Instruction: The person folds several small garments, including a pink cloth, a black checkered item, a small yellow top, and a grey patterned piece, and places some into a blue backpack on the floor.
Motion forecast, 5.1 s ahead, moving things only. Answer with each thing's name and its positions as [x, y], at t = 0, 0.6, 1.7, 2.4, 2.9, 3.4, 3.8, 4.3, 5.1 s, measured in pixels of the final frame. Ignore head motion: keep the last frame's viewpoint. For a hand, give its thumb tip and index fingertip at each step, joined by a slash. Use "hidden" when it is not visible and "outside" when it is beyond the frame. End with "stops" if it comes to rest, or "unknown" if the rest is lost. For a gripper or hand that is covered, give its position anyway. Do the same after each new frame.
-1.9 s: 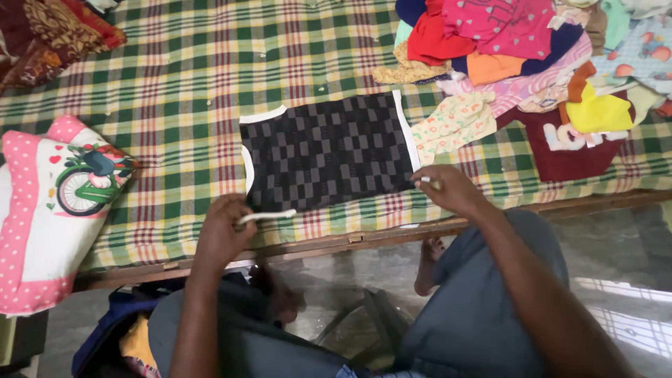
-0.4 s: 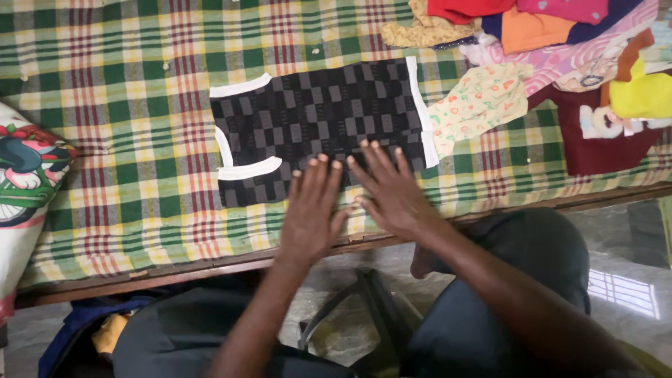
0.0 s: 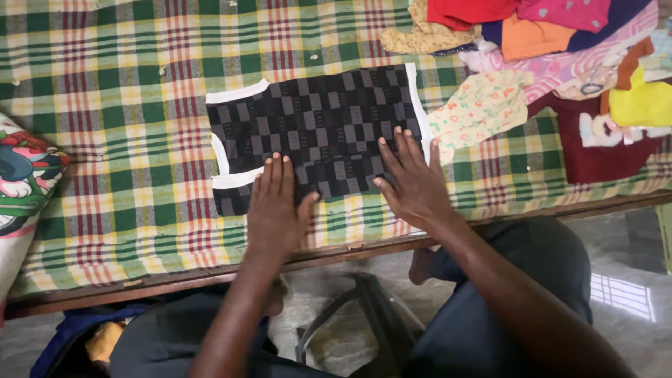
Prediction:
black checkered sleeveless top with white trim: [320, 136] [321, 127] [316, 153] [315, 143] [318, 145] [319, 144] [317, 143] [315, 144] [312, 145]
left hand: [316, 188]/[286, 155] [219, 90]/[196, 64] [217, 157]/[227, 142] [206, 151]/[214, 125] [239, 177]/[238, 167] [236, 166]/[235, 161] [221, 164]/[214, 157] [197, 139]/[185, 128] [212, 148]/[193, 136]
right hand: [376, 180]/[383, 139] [394, 71]/[388, 36] [414, 130]/[404, 121] [411, 129]/[415, 114] [414, 156]/[414, 138] [420, 149]/[425, 136] [418, 137]/[430, 127] [377, 147]/[372, 112] [377, 148]/[370, 113]

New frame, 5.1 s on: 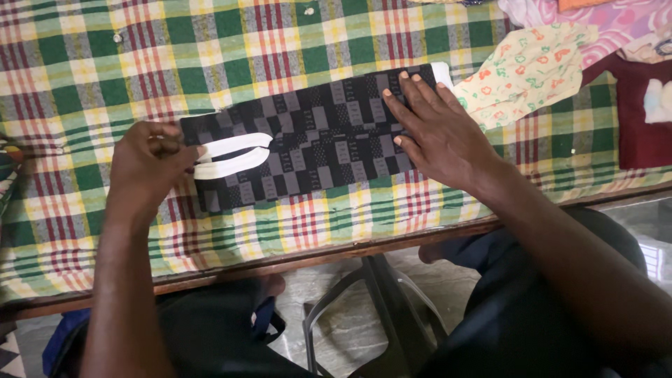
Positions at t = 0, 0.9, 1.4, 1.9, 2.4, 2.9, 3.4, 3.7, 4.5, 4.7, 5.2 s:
cream cloth with orange and green print: [524, 72] [524, 72] [524, 72] [524, 72] [524, 72] [524, 72] [524, 72] [524, 72] [524, 72] [559, 66] [624, 78]
left hand: [201, 148]/[177, 133] [308, 151]/[272, 101] [300, 144]/[256, 98] [253, 119]/[199, 86] [188, 118]/[194, 96] [201, 125]/[200, 121] [172, 104]/[166, 104] [181, 131]/[177, 136] [205, 182]/[196, 180] [181, 124]/[171, 138] [170, 89]/[172, 103]
right hand: [398, 137]/[389, 92] [388, 129]/[396, 76] [392, 128]/[402, 73] [392, 125]/[399, 72] [443, 79]/[463, 33] [441, 82]/[454, 69] [444, 81]/[446, 62] [450, 64]/[459, 49] [449, 73]/[455, 61] [468, 67]/[475, 64] [538, 45]/[544, 26]

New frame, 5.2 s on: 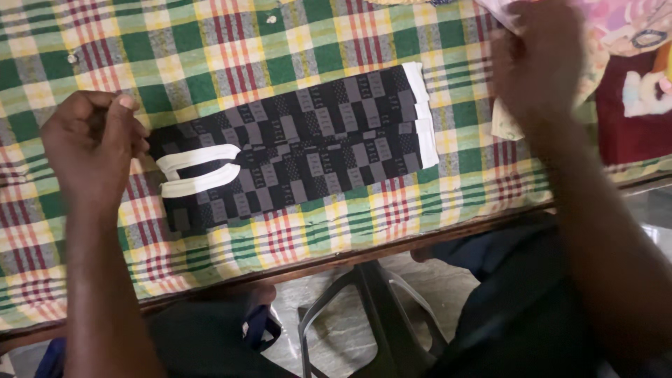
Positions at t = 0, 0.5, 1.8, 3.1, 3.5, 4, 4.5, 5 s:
cream cloth with orange and green print: [583, 73] [539, 81] stops
left hand: [127, 101]/[131, 115] [159, 102]/[164, 106] [265, 171]/[264, 160] [168, 195]/[163, 192] [288, 189]/[234, 140] [324, 209]/[282, 159] [327, 210]/[285, 161] [352, 208]/[320, 153]
right hand: [503, 41]/[507, 23] [409, 93]/[427, 81] [406, 123]/[429, 81] [344, 159]/[342, 107] [344, 159]/[344, 105] [349, 159]/[349, 106] [363, 137]/[372, 81] [405, 99]/[434, 43]

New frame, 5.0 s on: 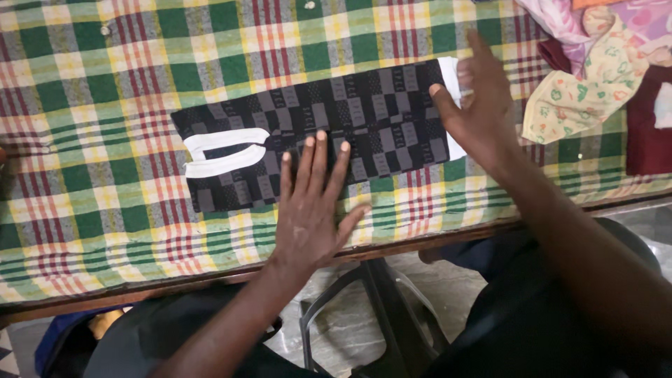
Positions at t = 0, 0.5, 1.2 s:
left hand: [370, 202]/[342, 143] [306, 132]/[303, 116] [306, 134]/[305, 130]
right hand: [432, 93]/[469, 38] [445, 104]/[443, 79] [446, 107]/[447, 94]

